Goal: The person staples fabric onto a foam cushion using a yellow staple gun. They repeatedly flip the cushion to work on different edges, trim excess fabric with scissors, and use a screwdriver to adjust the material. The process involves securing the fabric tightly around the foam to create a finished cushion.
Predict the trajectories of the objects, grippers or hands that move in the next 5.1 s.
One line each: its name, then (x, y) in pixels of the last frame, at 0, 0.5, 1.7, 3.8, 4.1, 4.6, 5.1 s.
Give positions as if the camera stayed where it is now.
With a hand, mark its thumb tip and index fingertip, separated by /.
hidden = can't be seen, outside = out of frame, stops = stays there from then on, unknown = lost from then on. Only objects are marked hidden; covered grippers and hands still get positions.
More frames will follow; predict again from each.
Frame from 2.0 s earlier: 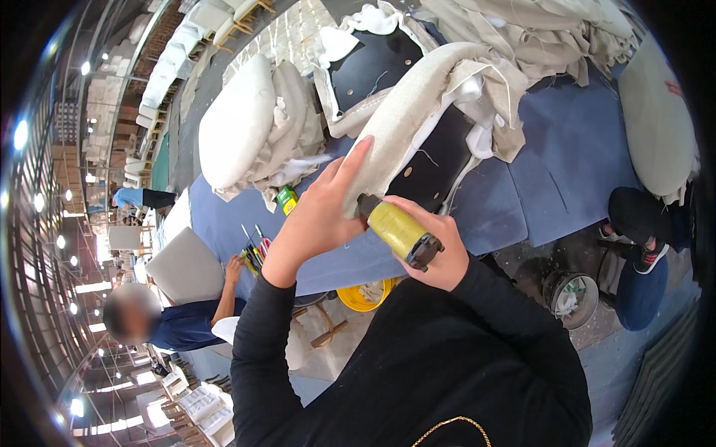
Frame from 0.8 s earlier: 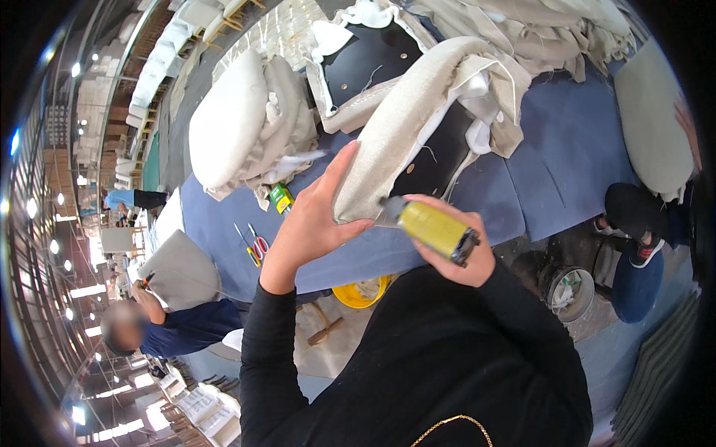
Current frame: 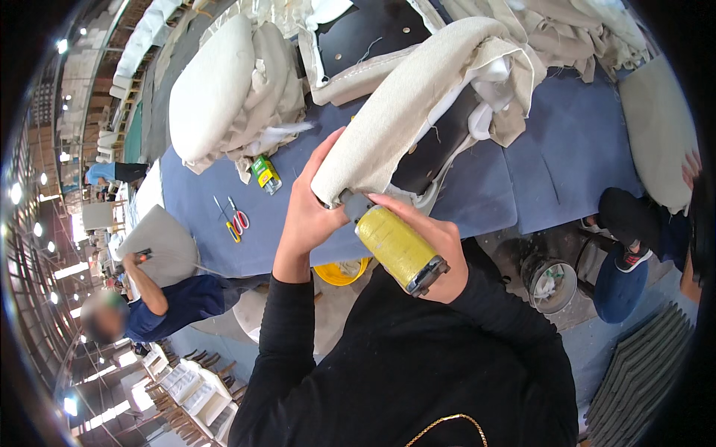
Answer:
beige fabric-covered seat cushion: (423, 116) (451, 148) (437, 169) (399, 173) (402, 169) (415, 114) (434, 124)
yellow pneumatic staple gun: (396, 246) (514, 189) hidden (530, 181) stops
left hand: (356, 199)/(343, 131) (402, 235)/(380, 170) (340, 190)/(342, 191) (329, 193)/(330, 199) (371, 175)/(395, 174) (361, 69)/(385, 80) (404, 112)/(412, 59)
right hand: (377, 267)/(375, 191) (510, 201)/(509, 175) (508, 147)/(513, 125) (459, 201)/(458, 189) (393, 262)/(419, 220) (378, 149)/(399, 136) (429, 180)/(426, 169)

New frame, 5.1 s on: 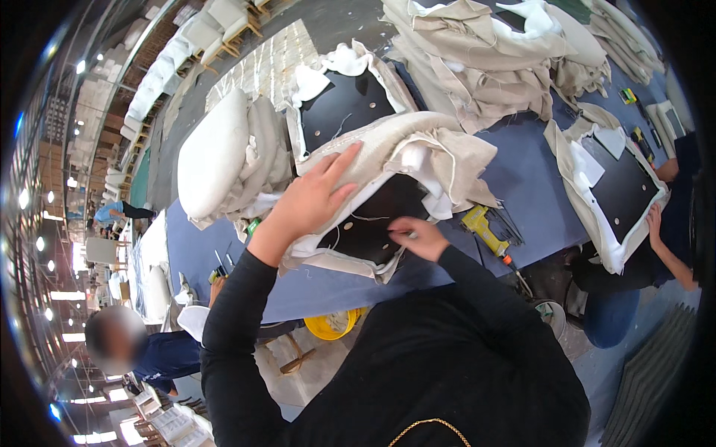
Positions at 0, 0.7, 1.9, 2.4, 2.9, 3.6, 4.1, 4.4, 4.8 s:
beige fabric-covered seat cushion: (375, 196) (376, 197) (387, 191) (379, 192) (381, 194) (369, 198) (438, 233) (460, 265) (416, 247)
yellow pneumatic staple gun: (489, 228) (425, 222) (396, 220) (398, 228) (381, 237) (407, 235) (501, 230) stops
left hand: (350, 188)/(355, 144) (352, 137)/(352, 148) (353, 197)/(389, 142) (347, 203)/(364, 153) (338, 214)/(369, 155) (330, 242)/(351, 161) (359, 252)/(376, 245) (396, 237)/(399, 241) (344, 256)/(341, 253)
right hand: (392, 240)/(390, 231) (408, 237)/(414, 206) (382, 230)/(383, 197) (384, 239)/(386, 203) (371, 249)/(371, 210) (395, 252)/(400, 225) (535, 194)/(528, 180) (540, 207)/(540, 180) (466, 169)/(468, 130)

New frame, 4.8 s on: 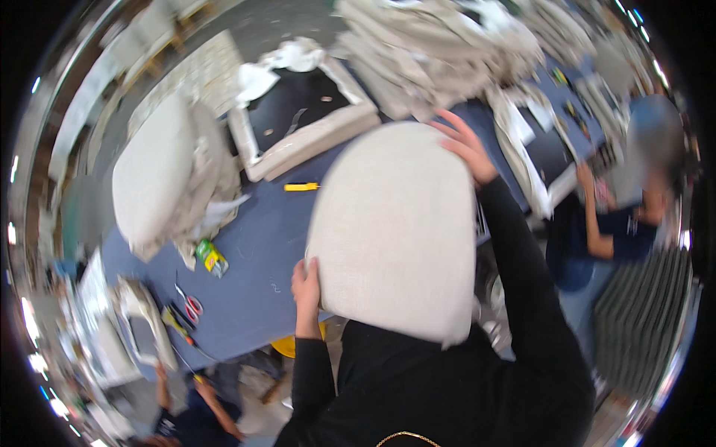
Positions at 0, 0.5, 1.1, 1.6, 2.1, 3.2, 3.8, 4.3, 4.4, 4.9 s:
beige fabric-covered seat cushion: (396, 232) (354, 234) (348, 237) (349, 233) (345, 236) (350, 237) (357, 235) (358, 231) (355, 233) (364, 229)
left hand: (313, 260)/(306, 259) (316, 283)/(288, 273) (312, 275)/(282, 272) (315, 279)/(282, 268) (305, 278)/(286, 270) (293, 286)/(291, 285) (283, 290)/(295, 289) (289, 287)/(302, 283) (288, 289)/(299, 280) (310, 263)/(316, 252)
right hand: (443, 146)/(437, 112) (451, 215)/(431, 218) (432, 209)/(414, 220) (443, 213)/(424, 217) (457, 256)/(438, 258) (465, 226)/(451, 227) (448, 219)/(432, 226) (436, 237)/(440, 225) (439, 238)/(445, 225) (438, 275)/(446, 242)

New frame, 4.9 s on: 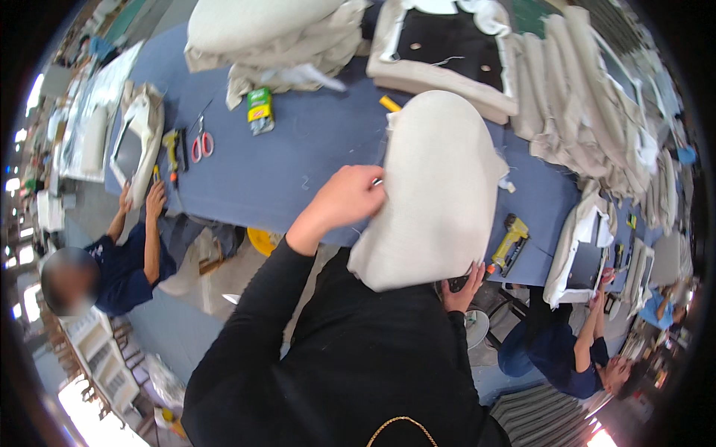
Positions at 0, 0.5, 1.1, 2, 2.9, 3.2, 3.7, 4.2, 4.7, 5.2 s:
beige fabric-covered seat cushion: (432, 197) (502, 230) (522, 217) (508, 204) (500, 203) (494, 188) (494, 181) (474, 174) (505, 185) (476, 174)
yellow pneumatic staple gun: (510, 242) (508, 238) (506, 233) (550, 226) (582, 226) (554, 250) (543, 225) (557, 237) (516, 245) (495, 215)
left hand: (375, 191)/(385, 185) (517, 223)/(565, 224) (543, 212)/(575, 158) (569, 164)/(580, 137) (547, 168)/(563, 136) (572, 137)/(546, 132) (558, 143)/(553, 112) (558, 115)/(521, 111) (502, 166)/(535, 119) (477, 129)/(511, 108)
right hand: (446, 279)/(475, 260) (488, 253)/(511, 256) (484, 234)/(513, 223) (521, 226)/(554, 201) (557, 221)/(581, 201) (525, 240)/(553, 223) (507, 218)/(542, 193) (520, 230)/(551, 201) (499, 240)/(510, 226) (481, 219)/(502, 198)

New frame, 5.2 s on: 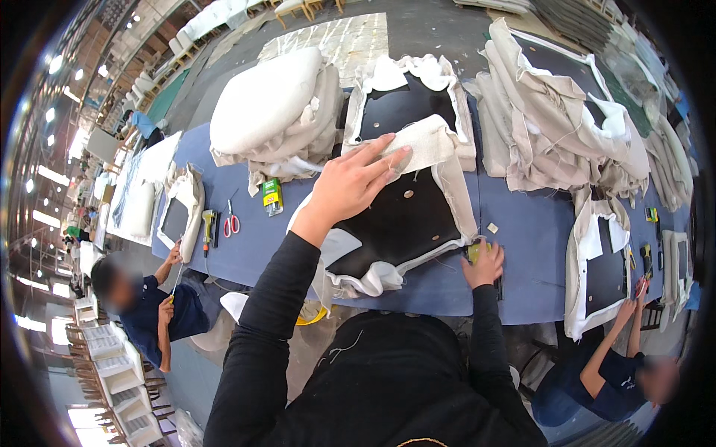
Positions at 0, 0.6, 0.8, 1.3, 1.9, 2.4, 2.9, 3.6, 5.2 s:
beige fabric-covered seat cushion: (394, 212) (404, 219) (405, 218) (406, 220) (417, 216) (426, 211) (431, 222) (413, 217) (402, 216)
yellow pneumatic staple gun: (481, 257) (484, 268) (484, 268) (484, 268) (484, 268) (484, 268) (484, 268) (460, 243) (457, 231)
left hand: (388, 177)/(406, 149) (399, 163)/(396, 161) (399, 169)/(393, 168) (400, 177)/(394, 176) (403, 185)/(398, 183) (406, 199)/(399, 195) (410, 234)/(401, 186) (464, 132)/(452, 149) (444, 131)/(436, 153)
right hand: (470, 265)/(487, 239) (419, 184)/(413, 173) (415, 180)/(410, 172) (407, 191)/(403, 187) (399, 211)/(397, 206) (392, 230)/(403, 222) (447, 271)/(453, 260) (449, 259)/(471, 225) (451, 244)/(473, 203)

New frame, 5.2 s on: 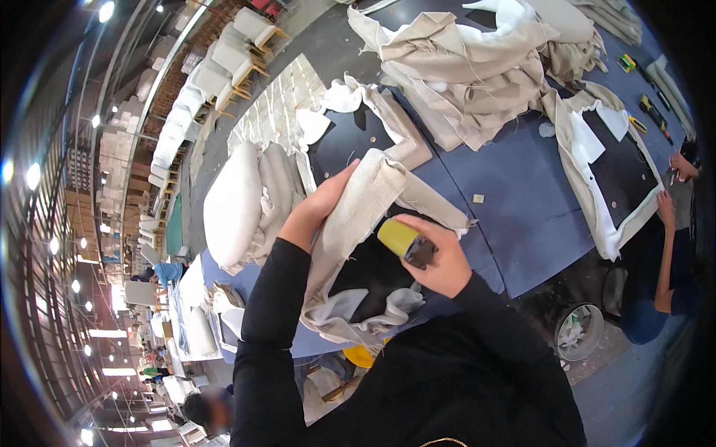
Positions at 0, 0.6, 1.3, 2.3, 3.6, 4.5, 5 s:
yellow pneumatic staple gun: (405, 242) (430, 230) (420, 206) (405, 228) (382, 251) (515, 256) (395, 283)
left hand: (353, 156)/(369, 174) (376, 183)/(384, 143) (381, 200)/(397, 144) (369, 214)/(375, 165) (344, 231)/(356, 182) (356, 257)/(346, 231) (336, 197)/(352, 201)
right hand: (406, 257)/(398, 212) (419, 244)/(416, 202) (414, 225)/(408, 187) (400, 241)/(395, 202) (379, 264)/(370, 223) (504, 263)/(514, 251) (401, 291)/(386, 256)

